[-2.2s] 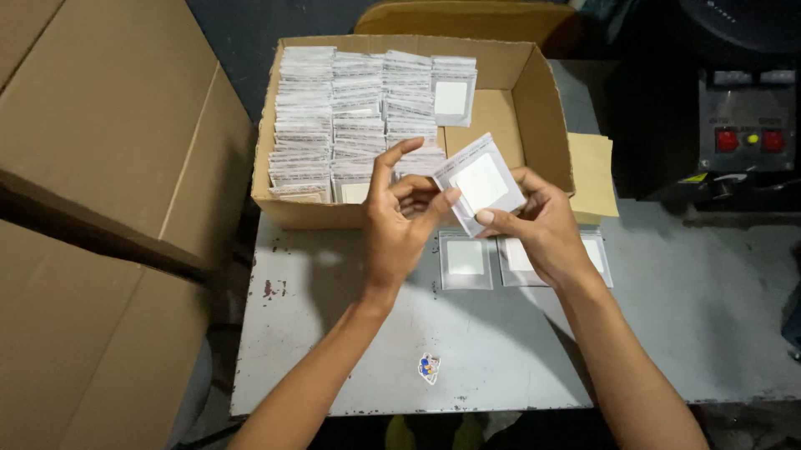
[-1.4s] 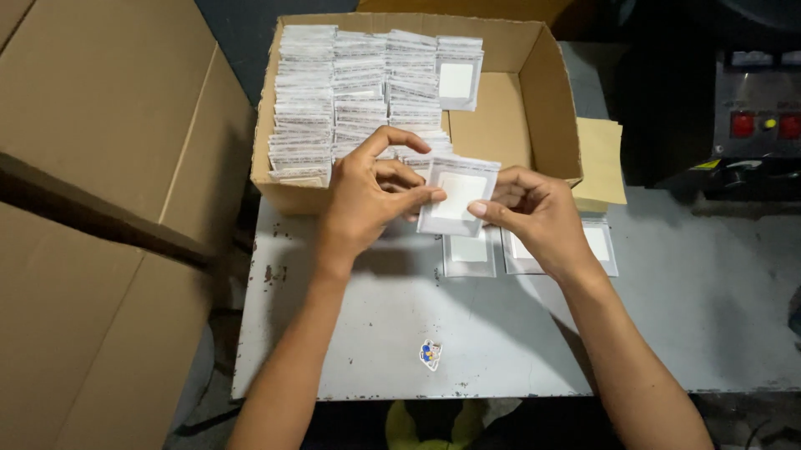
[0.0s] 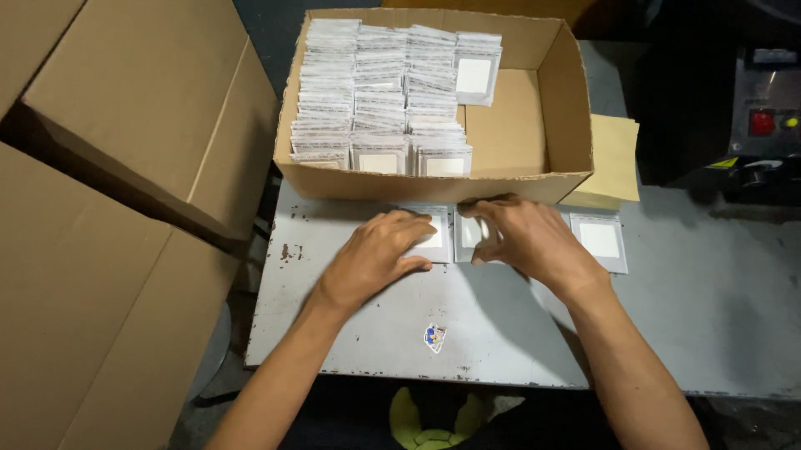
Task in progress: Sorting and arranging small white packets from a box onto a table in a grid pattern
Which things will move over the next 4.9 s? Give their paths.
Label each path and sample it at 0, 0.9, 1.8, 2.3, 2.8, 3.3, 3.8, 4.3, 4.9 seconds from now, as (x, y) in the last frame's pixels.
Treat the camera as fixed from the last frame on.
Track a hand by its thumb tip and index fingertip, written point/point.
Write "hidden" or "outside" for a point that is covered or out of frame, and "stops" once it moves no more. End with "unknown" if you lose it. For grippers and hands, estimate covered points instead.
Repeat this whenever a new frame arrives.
left hand: (429, 268)/(434, 233) (342, 202)/(326, 200) (331, 206)/(259, 160) (342, 202)/(265, 159) (366, 204)/(353, 196) (432, 276)/(435, 248) (465, 279)/(470, 252) (466, 264)/(463, 208) (388, 112)/(388, 89)
right hand: (478, 260)/(476, 222) (511, 200)/(513, 176) (543, 189)/(546, 180) (526, 195)/(533, 166) (607, 239)/(619, 228) (573, 276)/(589, 247) (534, 274)/(532, 255) (565, 253)/(565, 240) (498, 100)/(500, 83)

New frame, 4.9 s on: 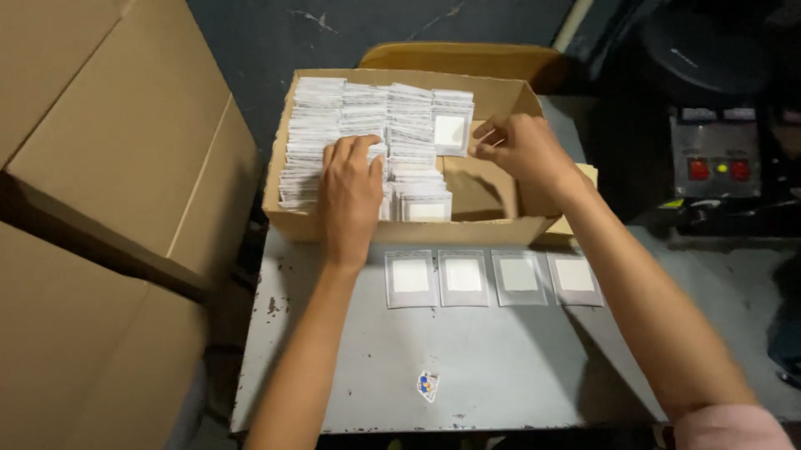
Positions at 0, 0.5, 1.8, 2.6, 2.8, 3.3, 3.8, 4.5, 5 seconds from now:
small white packet in clear sleeve: (449, 131) (448, 129) (461, 184) (468, 254) (474, 252) (472, 249) (475, 233) stops
left hand: (378, 165)/(378, 144) (374, 164)/(376, 146) (444, 196)/(431, 166) (469, 261)/(456, 242) (469, 259)/(457, 251) (474, 266)/(458, 252) (462, 255)/(445, 254) (458, 250)/(446, 255) (452, 246)/(443, 247)
right hand: (477, 153)/(477, 138) (448, 146)/(473, 133) (457, 212)/(476, 195) (475, 239)/(478, 234) (473, 251)/(481, 230) (464, 256)/(477, 246) (472, 260)/(479, 235) (465, 259)/(470, 236) (480, 245)/(486, 234)

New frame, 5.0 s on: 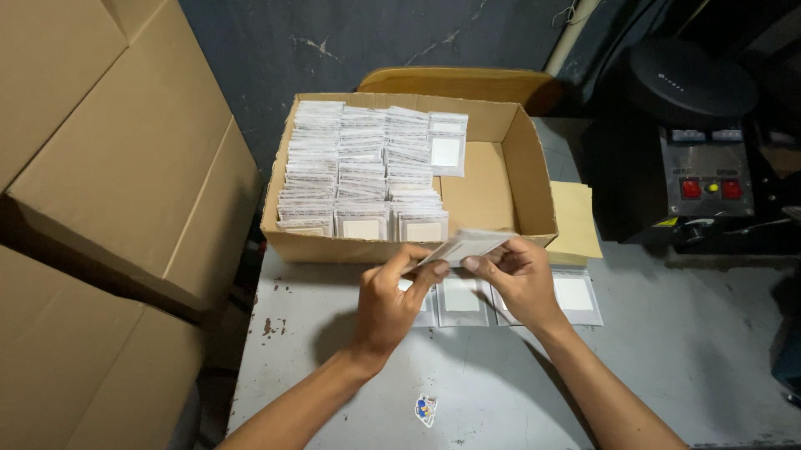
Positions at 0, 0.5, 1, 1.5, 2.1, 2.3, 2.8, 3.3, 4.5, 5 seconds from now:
small white packet in clear sleeve: (463, 250) (448, 286) (444, 280) (434, 258) (445, 240) (446, 241) (447, 244) (452, 248) (444, 263) (423, 281)
left hand: (445, 265)/(435, 265) (432, 257)/(426, 234) (452, 270)/(432, 233) (430, 253)/(395, 215) (439, 256)/(399, 209) (436, 257)/(400, 212) (436, 256)/(402, 214) (441, 257)/(413, 217) (430, 253)/(421, 247) (404, 268)/(401, 265)
right hand: (474, 263)/(480, 252) (485, 260)/(467, 250) (464, 266)/(475, 226) (452, 282)/(452, 253) (466, 255)/(470, 237) (465, 257)/(473, 234) (464, 263)/(474, 236) (462, 263)/(471, 237) (468, 255)/(473, 246) (451, 276)/(466, 236)

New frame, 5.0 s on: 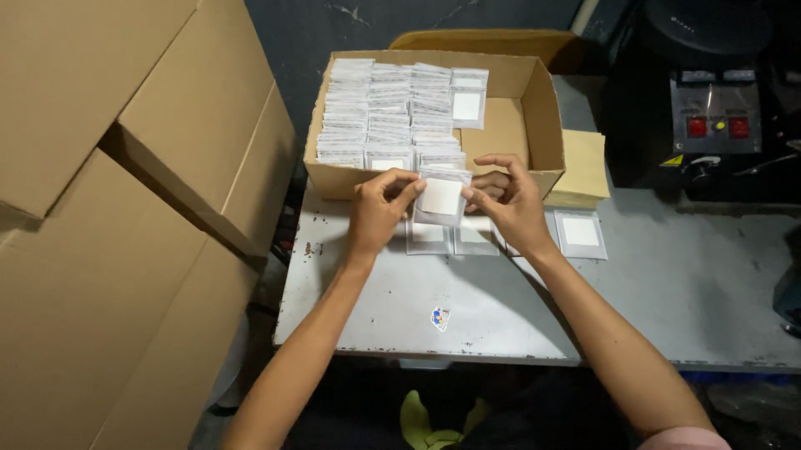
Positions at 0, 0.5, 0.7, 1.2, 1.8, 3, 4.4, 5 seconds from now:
small white packet in clear sleeve: (441, 198) (381, 230) (381, 233) (379, 231) (380, 229) (376, 218) stops
small white packet in clear sleeve: (467, 108) (467, 108) (467, 108) (467, 108) (467, 108) (467, 108) (477, 72) (464, 172)
left hand: (424, 184)/(422, 182) (362, 219)/(360, 218) (365, 223)/(353, 211) (386, 258)/(380, 227) (388, 254)/(380, 225) (415, 136)/(412, 124) (409, 138)/(409, 130) (460, 145)/(455, 145)
right hand: (464, 193)/(478, 159) (431, 248)/(426, 226) (430, 251)/(425, 232) (431, 250)/(426, 234) (429, 249)/(426, 232) (489, 135)/(495, 132) (482, 90)/(495, 80) (474, 164)/(479, 159)

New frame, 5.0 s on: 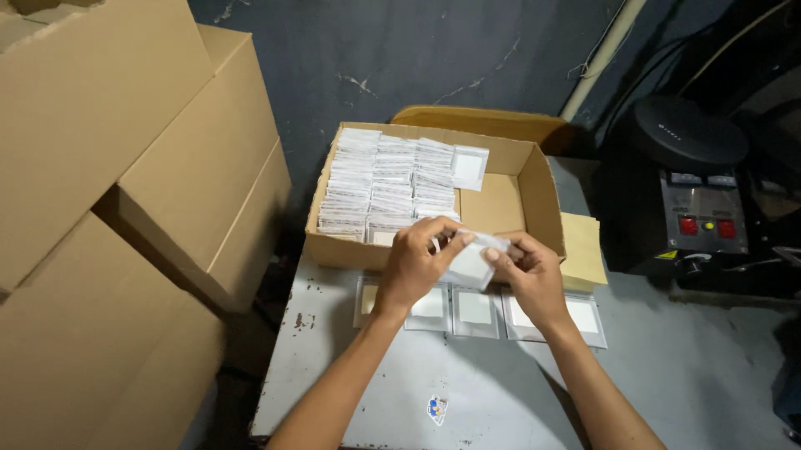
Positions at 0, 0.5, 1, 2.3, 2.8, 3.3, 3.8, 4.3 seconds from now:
small white packet in clear sleeve: (473, 260) (491, 270) (493, 267) (484, 258) (486, 280) (481, 290) (481, 279) (484, 281)
left hand: (471, 236)/(466, 235) (496, 262)/(486, 245) (480, 280)/(470, 276) (463, 256)/(463, 263) (465, 263)/(464, 239) (466, 265)/(462, 244) (475, 278)/(465, 249) (485, 280)/(467, 276)
right hand: (482, 251)/(487, 247) (506, 251)/(506, 249) (488, 265)/(495, 248) (482, 271)/(493, 260) (482, 278)/(490, 271) (482, 274)/(492, 242) (487, 267)/(498, 237) (492, 260)/(501, 242)

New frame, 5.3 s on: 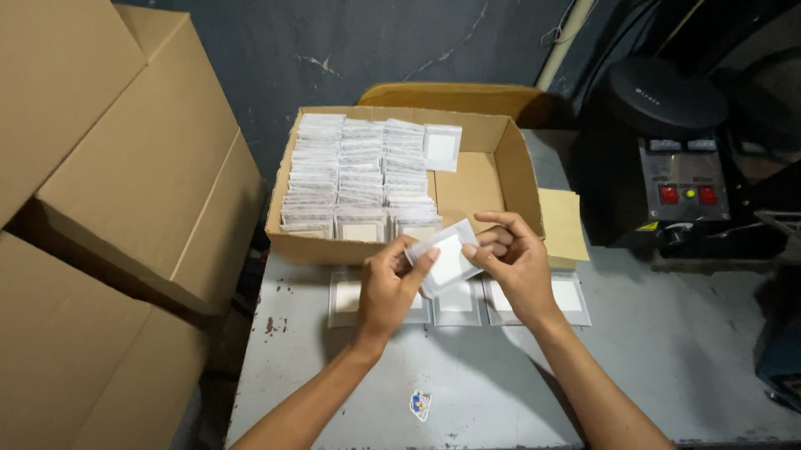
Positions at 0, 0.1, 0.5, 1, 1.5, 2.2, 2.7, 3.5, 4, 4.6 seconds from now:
small white packet in clear sleeve: (446, 257) (439, 257) (442, 243) (440, 247) (457, 243) (447, 258) (463, 249) (457, 268) (444, 265) (466, 254)
left hand: (436, 250)/(432, 260) (430, 240)/(427, 252) (443, 256)/(426, 240) (434, 247)/(427, 245) (431, 248)/(433, 245) (434, 253)/(416, 219) (446, 268)/(422, 217) (425, 249)/(410, 217) (433, 253)/(417, 220) (446, 273)/(439, 239)
right hand: (466, 252)/(478, 219) (459, 263)/(469, 222) (469, 245)/(475, 228) (458, 263)/(464, 228) (454, 255)/(463, 233) (456, 262)/(461, 239) (458, 264)/(480, 207) (454, 284)/(469, 274) (447, 272)/(456, 218) (465, 258)/(477, 215)

